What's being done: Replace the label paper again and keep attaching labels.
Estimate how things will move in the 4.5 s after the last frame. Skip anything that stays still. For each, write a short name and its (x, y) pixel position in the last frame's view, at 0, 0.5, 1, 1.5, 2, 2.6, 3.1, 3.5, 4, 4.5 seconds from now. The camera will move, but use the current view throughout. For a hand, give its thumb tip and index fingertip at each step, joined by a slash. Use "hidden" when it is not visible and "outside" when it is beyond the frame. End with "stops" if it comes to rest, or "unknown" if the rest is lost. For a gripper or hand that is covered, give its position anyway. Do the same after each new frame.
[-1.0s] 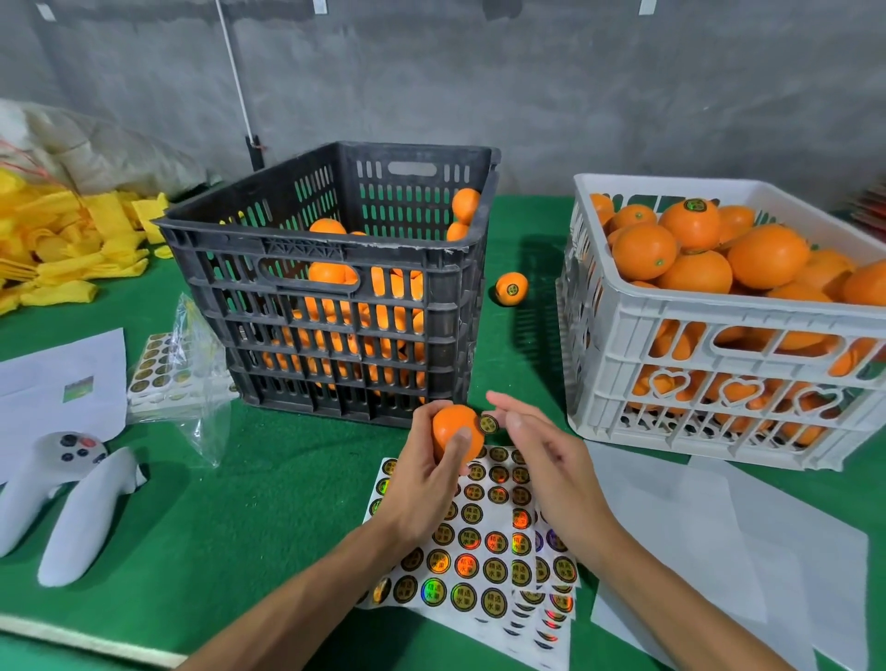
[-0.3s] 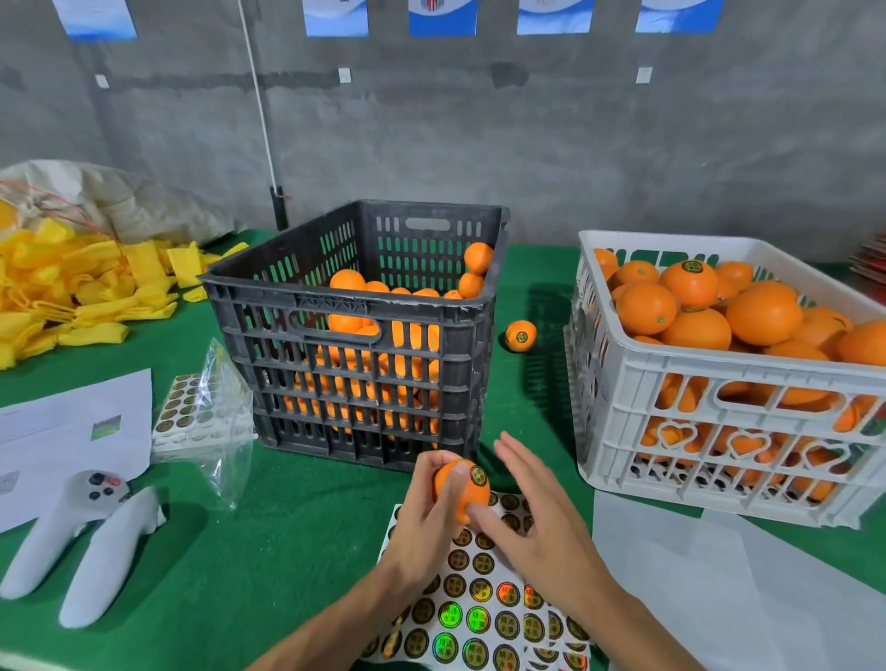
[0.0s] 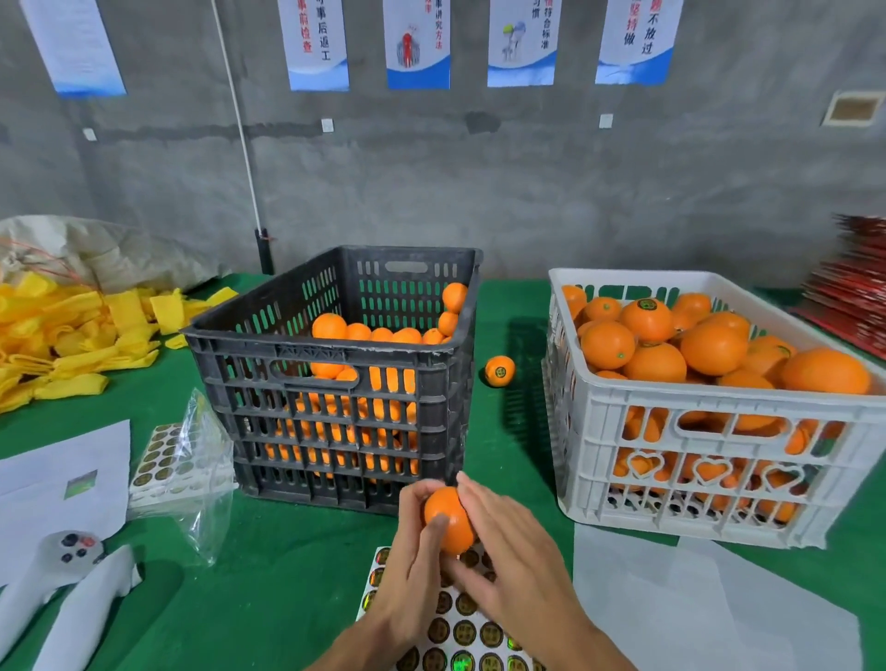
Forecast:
small orange: (450, 519) (624, 266) hidden hidden hidden hidden hidden hidden hidden hidden
small orange: hidden hidden hidden hidden (472, 309) (465, 517) (457, 512) (459, 515) (477, 502) (596, 287)
left hand: (446, 508)/(453, 487) (554, 310)/(561, 304) (395, 365)/(395, 348) (406, 376)/(404, 371) (477, 343)/(486, 277) (490, 536)/(471, 480) (487, 534)/(459, 477) (488, 540)/(463, 481) (506, 529)/(491, 466) (575, 319)/(583, 236)
right hand: (435, 565)/(458, 482) (621, 282)/(647, 223) (418, 304)/(408, 304) (429, 298)/(414, 299) (471, 303)/(481, 273) (491, 607)/(480, 547) (479, 594)/(472, 570) (493, 553)/(486, 555) (503, 504)/(501, 494) (576, 319)/(616, 262)

